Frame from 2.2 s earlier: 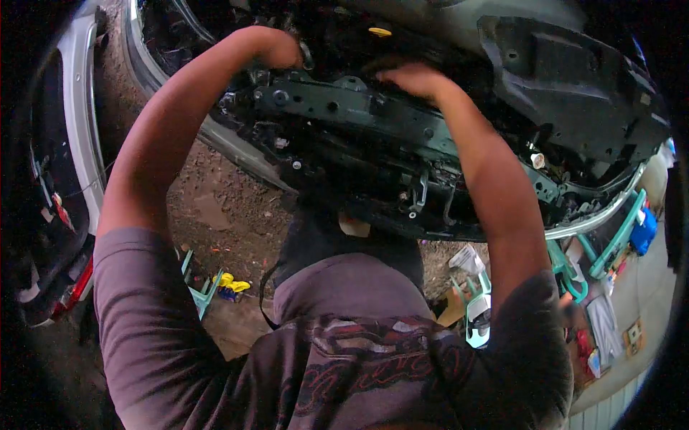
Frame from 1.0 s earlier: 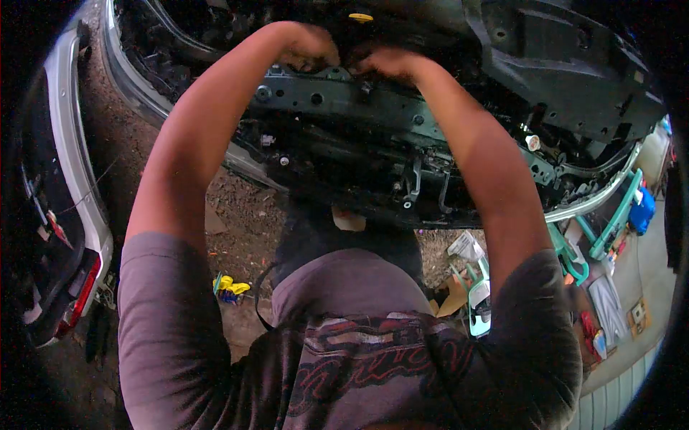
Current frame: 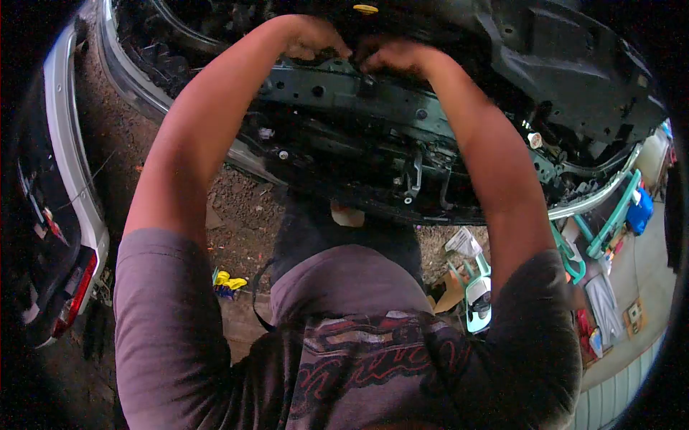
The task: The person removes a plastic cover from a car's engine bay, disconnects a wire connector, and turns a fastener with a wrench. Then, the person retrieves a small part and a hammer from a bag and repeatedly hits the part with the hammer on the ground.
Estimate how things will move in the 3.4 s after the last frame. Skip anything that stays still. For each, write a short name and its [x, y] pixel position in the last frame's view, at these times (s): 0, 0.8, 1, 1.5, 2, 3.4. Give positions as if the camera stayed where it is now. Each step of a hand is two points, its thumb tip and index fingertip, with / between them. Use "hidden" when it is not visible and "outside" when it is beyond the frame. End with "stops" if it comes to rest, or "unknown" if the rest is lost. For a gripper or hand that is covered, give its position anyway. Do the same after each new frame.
left hand: [331, 64]/[344, 56] [378, 58]/[364, 57] [413, 75]/[402, 72] [437, 53]/[431, 50] [441, 64]/[435, 63] [404, 74]/[393, 62]
right hand: [365, 71]/[357, 64] [453, 69]/[444, 63] [431, 66]/[431, 64] [460, 81]/[454, 60] [429, 269]/[434, 262] unknown

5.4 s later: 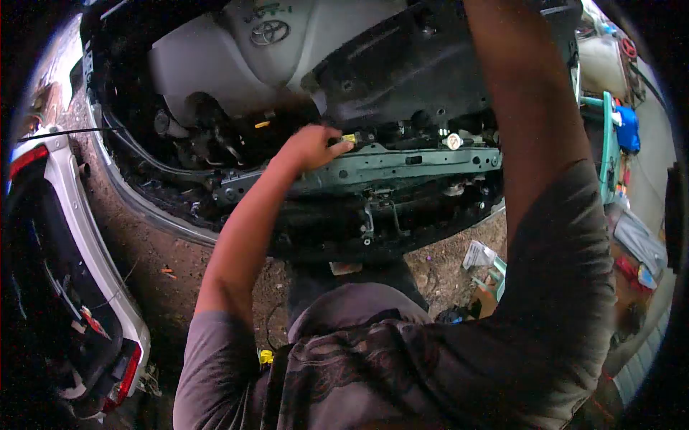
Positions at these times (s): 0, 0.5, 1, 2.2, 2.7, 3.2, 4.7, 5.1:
small metal bolt: hidden hidden hidden [409, 189] [409, 191] [384, 204] [387, 170] [385, 168]

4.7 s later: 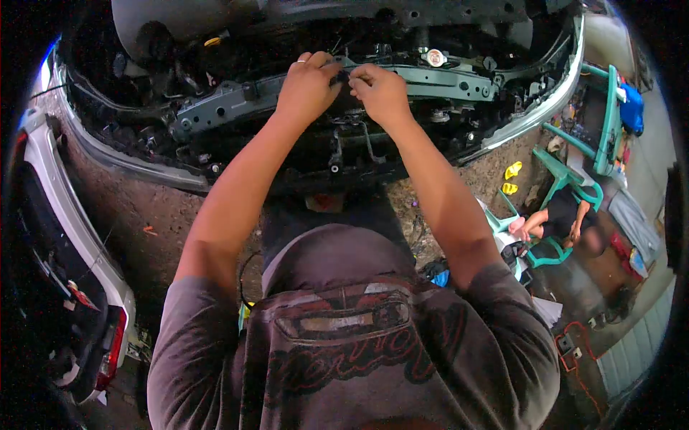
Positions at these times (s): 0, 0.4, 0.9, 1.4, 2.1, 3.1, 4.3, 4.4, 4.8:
left hand: [337, 84]/[338, 66] [330, 87]/[335, 69] [329, 85]/[333, 70] [329, 85]/[332, 70] [331, 86]/[332, 70] [333, 86]/[334, 73] [376, 261]/[372, 257] [360, 275]/[354, 266] [402, 300]/[396, 294]
right hand: [353, 81]/[353, 78] [350, 78]/[351, 77] [352, 77]/[351, 67] [350, 78]/[351, 69] [351, 80]/[352, 70] [355, 86]/[352, 79] [417, 263]/[406, 257] [428, 279]/[422, 270] [455, 286]/[457, 280]

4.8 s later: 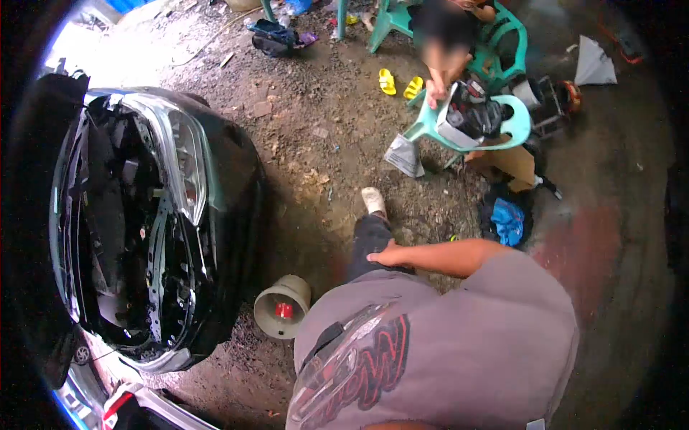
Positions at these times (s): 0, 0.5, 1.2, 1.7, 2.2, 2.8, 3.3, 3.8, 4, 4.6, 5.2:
T-handle socket wrench: hidden hidden outside outside outside outside [168, 116] [83, 283] [93, 292] [115, 291] [124, 281]
left hand: [305, 334]/[303, 332] [321, 213]/[322, 213] [230, 38]/[230, 42] [286, 28]/[286, 33] [312, 5]/[318, 13] [302, 29]/[292, 41] [193, 112]/[197, 122] [112, 266]/[115, 270] [114, 281]/[115, 283] [129, 287]/[131, 288] [135, 286]/[135, 283]
right hand: [367, 257]/[395, 238] [386, 103]/[389, 105] outside outside outside outside [167, 93]/[164, 102] [91, 279]/[90, 278] [99, 294]/[97, 294] [116, 299]/[116, 298] [121, 295]/[120, 291]

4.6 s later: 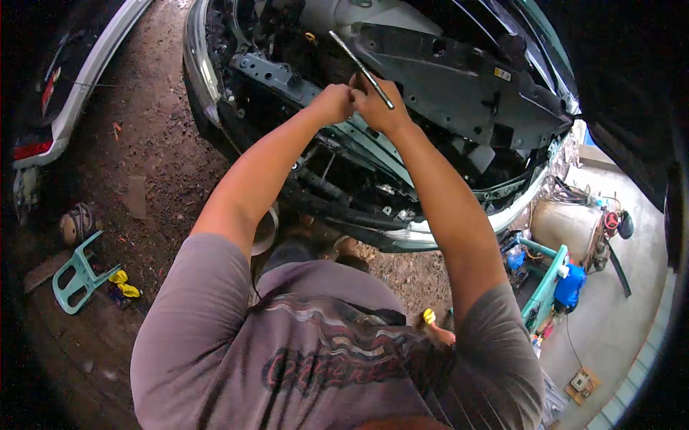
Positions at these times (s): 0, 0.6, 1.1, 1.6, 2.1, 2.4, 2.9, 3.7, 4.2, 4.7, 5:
T-handle socket wrench: [361, 70] [368, 95] [347, 94] [356, 92] [374, 92] [396, 62] [365, 95] [367, 90] [354, 79] [359, 109] [346, 106]
left hand: [356, 106]/[352, 104] [353, 116]/[356, 113] [357, 108]/[361, 109] [375, 98]/[374, 93] [398, 87]/[394, 89] [404, 103]/[399, 101] [371, 108]/[380, 98] [374, 107]/[380, 103] [378, 94]/[373, 95] [368, 104]/[376, 100] [378, 95]/[387, 91]
right hand: [356, 90]/[356, 86] [356, 102]/[361, 97] [363, 109]/[356, 102] [392, 119]/[408, 86] [355, 134]/[355, 125] [385, 96]/[390, 86] [374, 95]/[373, 71] [371, 93]/[379, 88] [380, 76]/[392, 76] [368, 81]/[372, 72] [368, 94]/[371, 79]

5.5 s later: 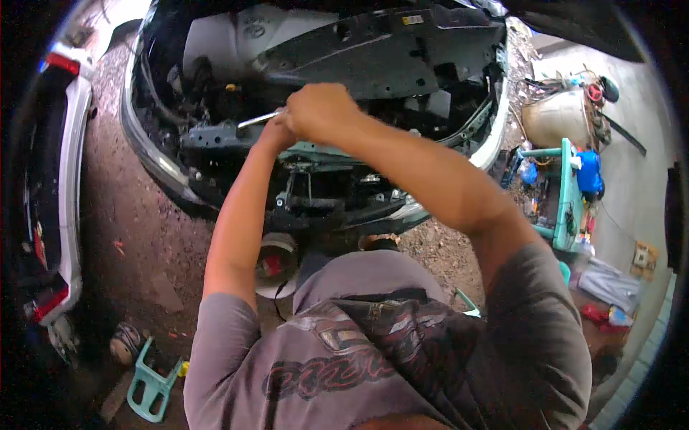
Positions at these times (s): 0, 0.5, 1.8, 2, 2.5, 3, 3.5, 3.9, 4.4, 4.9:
T-handle socket wrench: [274, 115] [493, 163] [458, 384] [457, 383] [445, 380] [438, 379] [472, 372] [469, 361] [457, 354] [471, 358]
black shoulder bag: hidden hidden [469, 355] [469, 355] [470, 359] [502, 384] [528, 335] [518, 313] [516, 341] [516, 341]
left hand: [299, 121]/[305, 117] [330, 114]/[340, 93] [486, 314]/[488, 309] [487, 341]/[491, 339] [468, 364]/[468, 364] [510, 374]/[509, 376] [537, 327]/[534, 332] [525, 306]/[527, 308] [479, 345]/[481, 350] [487, 346]/[491, 346]
right hand: [284, 123]/[303, 115] [497, 184]/[491, 182] [459, 382]/[458, 379] [458, 384]/[456, 380] [443, 387]/[441, 384] [438, 385]/[433, 383] [472, 380]/[468, 378] [468, 368]/[467, 365] [455, 358]/[452, 359] [467, 361]/[466, 363]

